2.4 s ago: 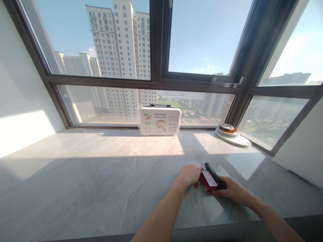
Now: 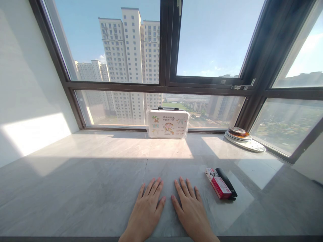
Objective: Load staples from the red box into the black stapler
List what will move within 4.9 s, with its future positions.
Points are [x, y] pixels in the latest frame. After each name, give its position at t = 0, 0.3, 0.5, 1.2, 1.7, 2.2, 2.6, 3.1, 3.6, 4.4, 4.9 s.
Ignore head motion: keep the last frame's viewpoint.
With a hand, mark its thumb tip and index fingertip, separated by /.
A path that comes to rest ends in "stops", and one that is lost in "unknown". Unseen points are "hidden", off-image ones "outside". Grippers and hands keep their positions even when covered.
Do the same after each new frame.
black stapler: [227, 183] [227, 183] [227, 183] [227, 183] [227, 183] [187, 185] [177, 184] [184, 191] [183, 194] [159, 186] [177, 184]
small white printed box: [210, 173] [210, 173] [210, 173] [210, 173] [210, 173] [177, 174] [158, 171] stops
red staple box: [222, 186] [222, 186] [222, 186] [222, 186] [222, 186] [180, 188] [155, 185] [131, 176] [124, 195] stops
red staple box: [223, 195] [223, 195] [223, 195] [223, 195] [223, 195] [181, 197] [154, 193] [139, 176] stops
red staple box: [223, 198] [223, 198] [223, 198] [223, 198] [223, 198] [181, 200] [154, 198] [151, 191] [157, 190] [164, 208] [168, 203]
left hand: [165, 199]/[166, 183] [165, 199]/[166, 183] [165, 199]/[166, 183] [164, 200]/[165, 184] [164, 199]/[164, 183] [163, 196]/[162, 181] [159, 189]/[154, 180] [134, 178]/[131, 175] [158, 186]/[158, 177] [164, 219]/[164, 191] [161, 213]/[161, 200]

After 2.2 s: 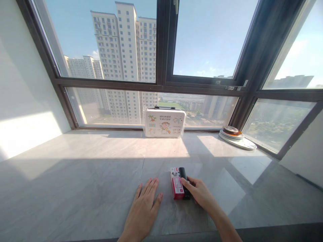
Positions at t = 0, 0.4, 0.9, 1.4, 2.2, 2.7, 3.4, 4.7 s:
black stapler: [185, 183] [175, 182] [181, 189] [181, 192] [157, 185] [174, 182] stops
small white printed box: [175, 173] [156, 170] stops
red staple box: [178, 186] [153, 184] [128, 176] [122, 196] stops
red staple box: [178, 195] [152, 193] [137, 176] stops
red staple box: [178, 198] [152, 197] [149, 191] [155, 189] [162, 207] [166, 202] [162, 203] [157, 202]
left hand: [160, 195]/[160, 181] [156, 188]/[151, 180] [132, 178]/[128, 176] [156, 186]/[155, 177] [162, 217]/[162, 190] [159, 212]/[159, 199] [156, 212]/[156, 199] [155, 210]/[156, 198]
right hand: [184, 179]/[180, 183] [174, 178]/[172, 184] [180, 185]/[179, 186] [181, 189]/[181, 185] [156, 183]/[157, 179] [188, 186]/[186, 193] [162, 185]/[162, 187] [162, 204]/[159, 206]

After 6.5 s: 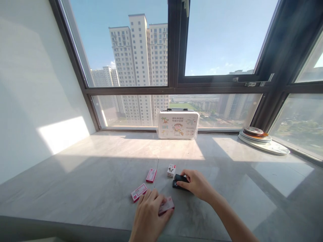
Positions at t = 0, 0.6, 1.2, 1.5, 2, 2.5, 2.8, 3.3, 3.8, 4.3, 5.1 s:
black stapler: [181, 181] [181, 182] [193, 187] [178, 184] [149, 182] stops
small white printed box: [172, 170] [172, 170] [172, 170] [172, 173] [144, 172] stops
red staple box: [139, 192] [145, 190] hidden hidden hidden hidden hidden hidden [135, 184] stops
red staple box: [151, 175] [151, 175] [164, 171] [164, 173] [139, 171] stops
red staple box: [166, 206] [149, 194] hidden hidden hidden hidden hidden [143, 186] stops
left hand: [169, 209]/[166, 205] [152, 194]/[151, 179] [172, 180]/[172, 167] [170, 185]/[171, 172] [141, 184]/[144, 172] [143, 182]/[146, 170] [143, 181]/[145, 170] [140, 180]/[139, 169] [180, 196]/[180, 180] stops
right hand: [178, 183]/[183, 182] [179, 183]/[183, 182] [190, 179]/[190, 187] [180, 180]/[176, 180] [149, 178]/[146, 178] [151, 178]/[148, 185] [151, 178]/[148, 185] [168, 178]/[166, 174] [189, 190]/[189, 175] unknown

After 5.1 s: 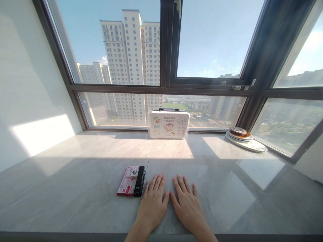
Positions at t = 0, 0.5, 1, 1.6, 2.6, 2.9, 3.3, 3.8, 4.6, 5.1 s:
black stapler: [140, 181] [140, 181] [140, 181] [140, 181] [139, 179] [158, 177] [164, 179] [173, 178] stops
red staple box: [131, 187] [131, 187] [131, 187] [131, 187] [131, 187] [131, 187] [131, 187] [131, 187] [172, 197] [168, 197]
left hand: [168, 192]/[167, 178] [168, 192]/[167, 178] [167, 192]/[166, 178] [167, 193]/[166, 179] [156, 221]/[164, 205] [159, 202]/[162, 195] [164, 202]/[167, 185] [157, 193]/[154, 180] [166, 204]/[169, 193] [163, 205]/[166, 186]

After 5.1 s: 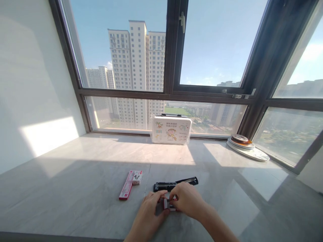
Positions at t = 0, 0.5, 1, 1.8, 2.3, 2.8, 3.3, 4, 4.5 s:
black stapler: [175, 184] [175, 184] [175, 184] [176, 186] [178, 186] [170, 190] [172, 191] [184, 200] [181, 200]
red staple box: [170, 204] [176, 204] [177, 208] [175, 208] [175, 208] [175, 208] [175, 208] [171, 206] [176, 211]
silver staple strip: hidden [177, 200] [177, 205] [165, 189] [169, 188] hidden hidden hidden hidden
left hand: [165, 212]/[167, 193] [164, 212]/[167, 193] [168, 202]/[169, 204] [162, 198]/[161, 192] [163, 197]/[161, 191] [163, 198]/[161, 192] [156, 200]/[162, 186] [165, 218]/[170, 196] [135, 193]/[140, 183]
right hand: [173, 201]/[170, 202] [180, 197]/[180, 201] [182, 211]/[181, 204] [165, 191]/[163, 191] [179, 193]/[179, 195] [173, 182]/[175, 182] [172, 192]/[174, 189] [185, 198]/[180, 196] [185, 197]/[183, 188]

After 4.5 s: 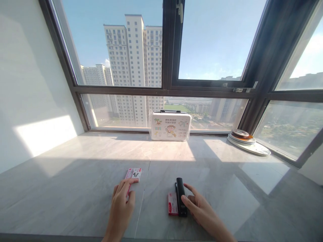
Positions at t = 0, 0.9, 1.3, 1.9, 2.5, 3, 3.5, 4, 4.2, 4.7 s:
black stapler: [181, 197] [180, 195] [180, 195] [180, 194] [181, 195] [181, 195] [178, 193] [211, 186] [230, 184] [233, 183]
small white printed box: [136, 174] [136, 174] [136, 174] [136, 174] [136, 174] [146, 176] [168, 181] [196, 177] [214, 175] [218, 174]
red staple box: [128, 192] [174, 201] [175, 203] [175, 203] [175, 203] [176, 211] [171, 208] [207, 201] [227, 198] [231, 195]
red staple box: [129, 174] [129, 174] [129, 174] [139, 205] [174, 199] [173, 198] [170, 197] [204, 191] [224, 187] [227, 185]
red staple box: [173, 204] [173, 204] [173, 204] [173, 204] [174, 210] [175, 214] [171, 211] [206, 204] [226, 200] [230, 198]
left hand: [133, 191]/[139, 181] [177, 221]/[177, 190] [152, 186]/[156, 172] [140, 215]/[139, 203] [180, 216]/[175, 184] [148, 171]/[142, 181] [172, 178]/[166, 199] [202, 176]/[198, 194] [219, 175]/[217, 189] [208, 171]/[210, 188]
right hand: [185, 194]/[183, 185] [181, 197]/[179, 188] [181, 197]/[180, 189] [181, 196]/[180, 188] [183, 196]/[182, 187] [179, 217]/[183, 189] [174, 213]/[172, 193] [209, 205]/[205, 193] [231, 201]/[224, 190] [250, 202]/[245, 190]

